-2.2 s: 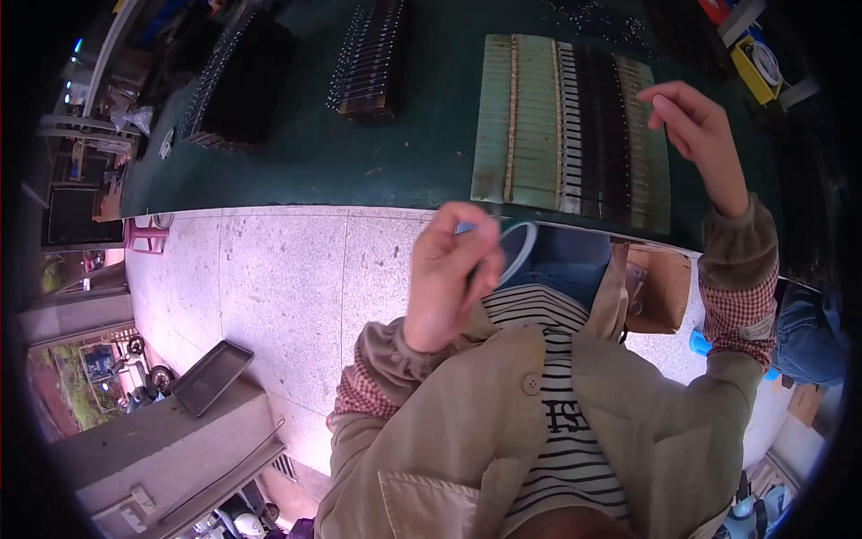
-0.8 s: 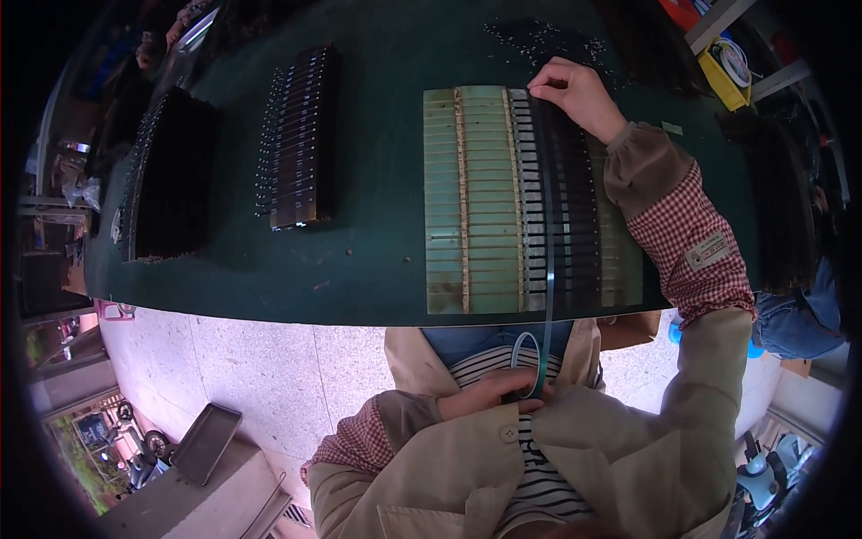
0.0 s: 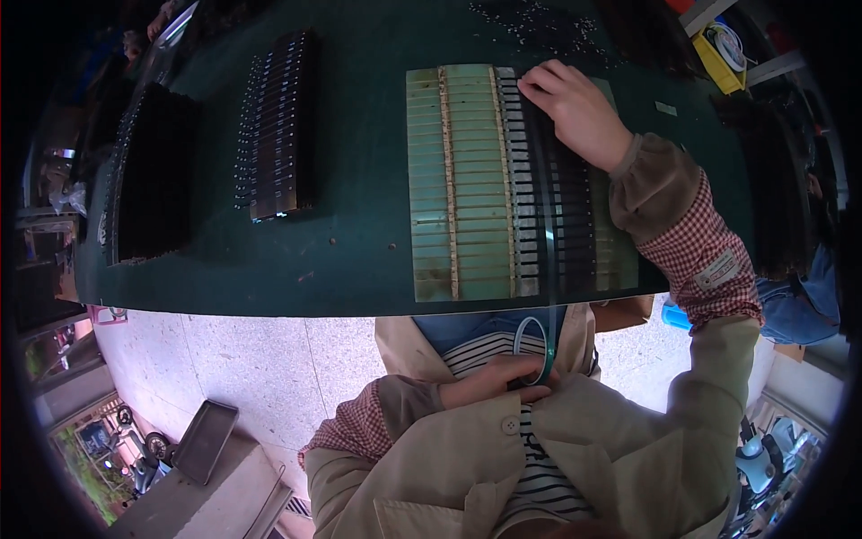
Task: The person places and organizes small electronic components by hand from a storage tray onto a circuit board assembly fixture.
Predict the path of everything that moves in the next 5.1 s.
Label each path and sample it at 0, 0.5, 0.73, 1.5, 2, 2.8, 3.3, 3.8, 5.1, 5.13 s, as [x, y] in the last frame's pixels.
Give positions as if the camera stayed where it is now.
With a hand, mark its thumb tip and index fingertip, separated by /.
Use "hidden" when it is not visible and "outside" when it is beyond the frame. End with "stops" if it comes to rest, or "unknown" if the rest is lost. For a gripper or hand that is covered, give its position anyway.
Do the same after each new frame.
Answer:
right hand: [559, 101]/[524, 85] [570, 118]/[531, 100] [567, 126]/[533, 109] [565, 155]/[532, 134] [570, 174]/[540, 149] [554, 147]/[562, 144] [574, 163]/[539, 148] [577, 187]/[539, 164] [593, 224]/[561, 192] [589, 231]/[556, 201]

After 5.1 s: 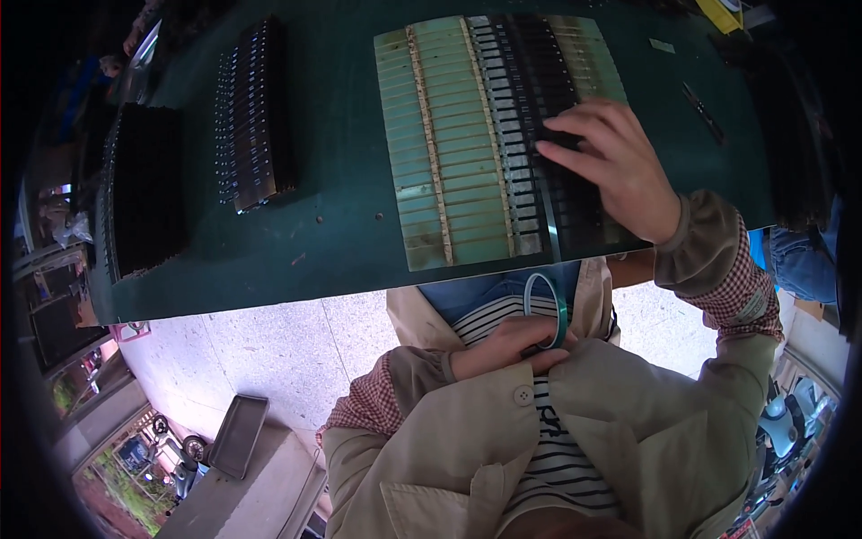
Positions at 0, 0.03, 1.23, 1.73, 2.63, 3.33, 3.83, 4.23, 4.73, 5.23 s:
green tape roll: [545, 311] [544, 312] [544, 310] [541, 310] [531, 303] [560, 318] [549, 321] [563, 305] stops
small black snips: [703, 112] [703, 112] [703, 112] [703, 112] [714, 119] [583, 240] [712, 176] [705, 162] stops
left hand: [561, 363]/[570, 344] [562, 362]/[570, 342] [559, 356]/[568, 336] [557, 354]/[564, 337] [543, 275]/[545, 282] [549, 287]/[552, 287] [564, 297]/[560, 293] [569, 300]/[563, 293] [576, 353]/[582, 335] [579, 354]/[584, 335]
right hand: [596, 164]/[554, 131] [592, 172]/[550, 141] [587, 240]/[557, 198] [583, 264]/[555, 232] [700, 107]/[703, 92] [593, 259]/[570, 236] [699, 184]/[702, 157] [624, 185]/[623, 176] [532, 9]/[527, 5] [529, 16]/[528, 12]

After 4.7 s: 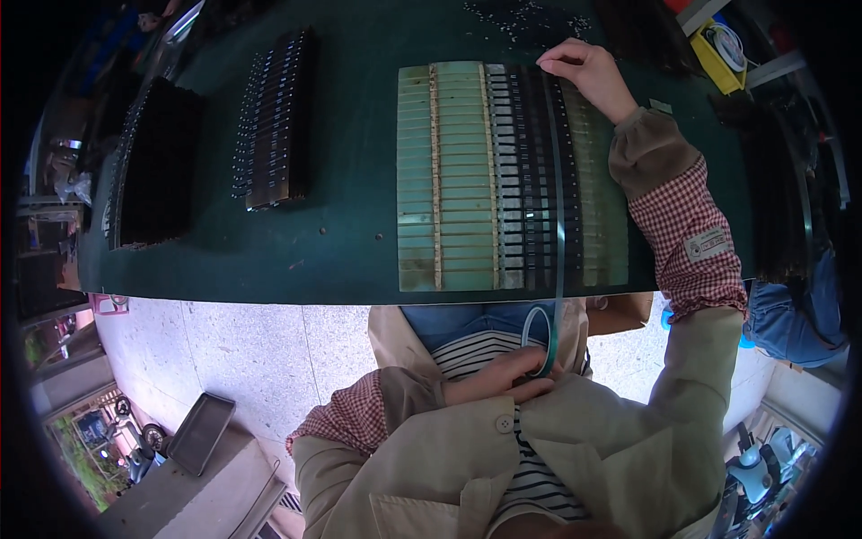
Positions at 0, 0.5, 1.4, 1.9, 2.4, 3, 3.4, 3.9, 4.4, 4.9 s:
right hand: [545, 63]/[541, 58] [541, 68]/[541, 65] [575, 101]/[543, 79] [583, 104]/[550, 79] [591, 125]/[557, 100] [596, 147]/[552, 120] [600, 157]/[555, 130] [596, 175]/[566, 146] [605, 200]/[566, 168] [602, 222]/[561, 191]

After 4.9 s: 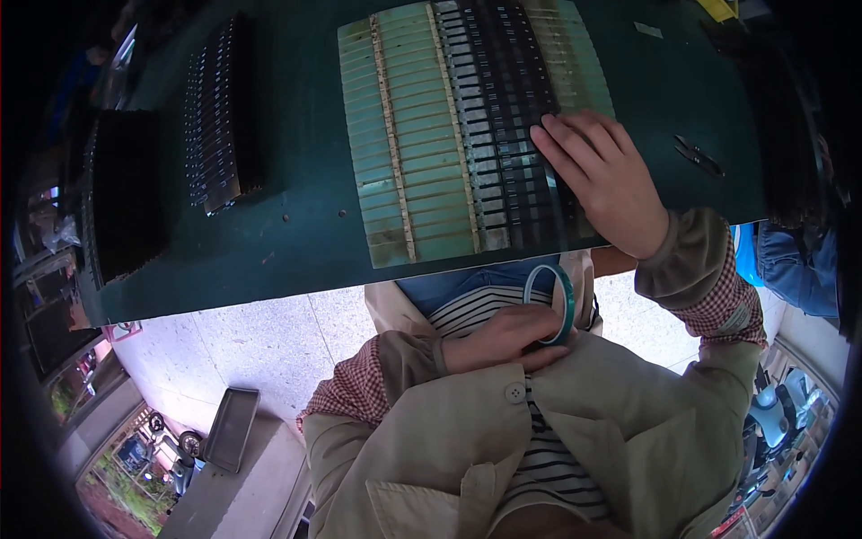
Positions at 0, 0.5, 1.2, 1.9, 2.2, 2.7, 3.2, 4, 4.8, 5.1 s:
green tape roll: [548, 303] [547, 303] [546, 303] [543, 305] [538, 298] [536, 295] [547, 301] [405, 318] [343, 300] [343, 300]
small black snips: [699, 155] [699, 155] [699, 155] [699, 155] [699, 155] [700, 151] [621, 221] [670, 146] hidden hidden
left hand: [559, 355]/[567, 333] [560, 355]/[568, 333] [560, 355]/[569, 331] [559, 353]/[566, 332] [554, 340]/[557, 327] [547, 267]/[548, 293] [544, 268]/[554, 261] [406, 288]/[410, 290] [487, 308]/[490, 282] [552, 290]/[576, 249]
right hand: [595, 162]/[542, 131] [596, 182]/[554, 144] [576, 241]/[553, 182] [590, 247]/[555, 216] [593, 251]/[562, 230] [701, 146]/[702, 122] [631, 212]/[629, 182] [671, 157]/[672, 122] outside outside

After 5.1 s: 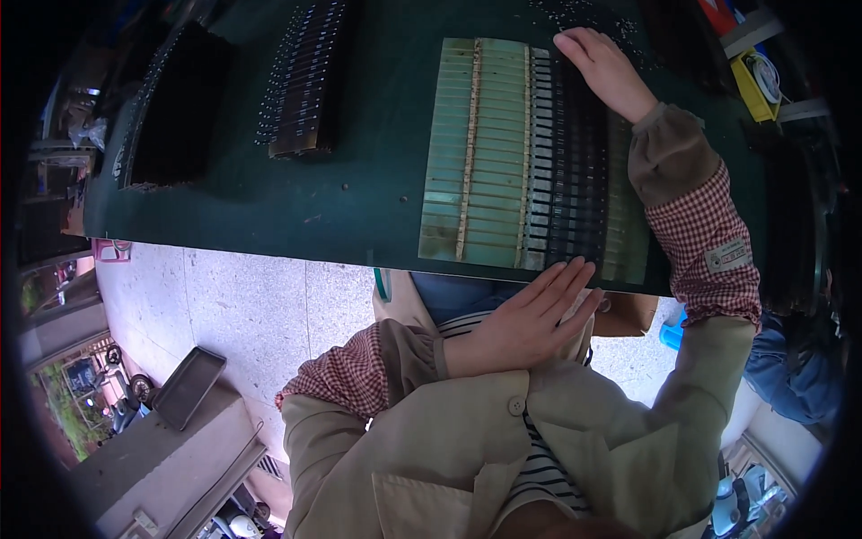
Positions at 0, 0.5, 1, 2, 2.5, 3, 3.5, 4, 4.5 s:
dark strip loaded with electronic components: [574, 159] [663, 146] [478, 95] [300, 65] [306, 67] stops
brown carrier strip with center tape: hidden hidden hidden hidden hidden hidden [703, 36] [706, 67] [598, 162]
left hand: [564, 323]/[595, 290] [551, 320]/[570, 284] [420, 194]/[428, 171] [272, 134]/[284, 131] [284, 138]/[304, 145] [278, 150]/[304, 160] [479, 143]/[487, 155] [533, 140]/[537, 120] [580, 155]/[587, 150]
right hand: [564, 46]/[565, 36] [697, 16]/[684, 27] [670, 25]/[646, 20] [700, 91]/[683, 79] [703, 101]/[689, 88] [707, 114]/[691, 102] [714, 63]/[734, 56] [716, 138]/[745, 101] [636, 166]/[641, 114]

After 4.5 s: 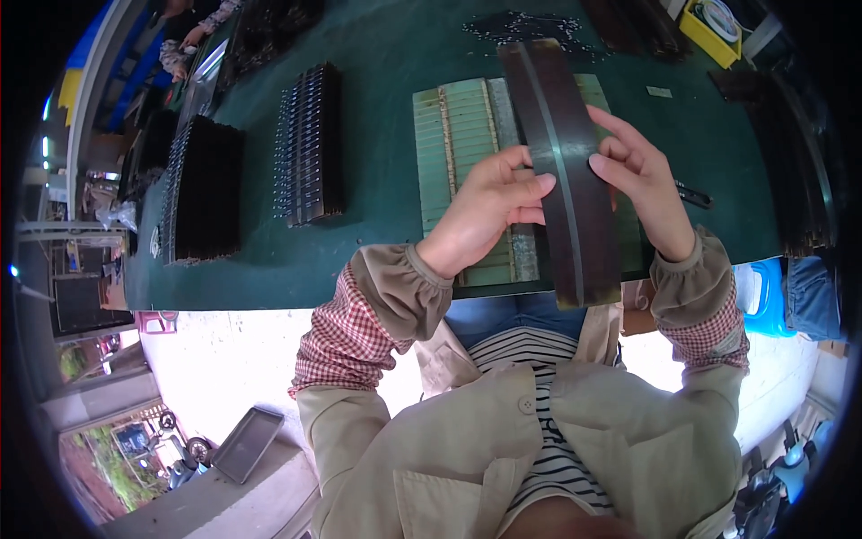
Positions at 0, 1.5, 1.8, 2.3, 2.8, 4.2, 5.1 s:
bunch of thin black electronic components: hidden hidden hidden [581, 46] [541, 36] [649, 67] [567, 166]
left hand: [543, 167]/[553, 160] [533, 198]/[541, 167] [534, 202]/[542, 167] [532, 207]/[552, 161] [537, 208]/[553, 164] [528, 201]/[543, 164] [541, 187]/[536, 186]
right hand: [600, 160]/[595, 110] [566, 181]/[559, 135] [699, 196]/[697, 158] [592, 61]/[580, 38] [544, 47]/[541, 36] [641, 57]/[630, 55] [559, 188]/[553, 192]

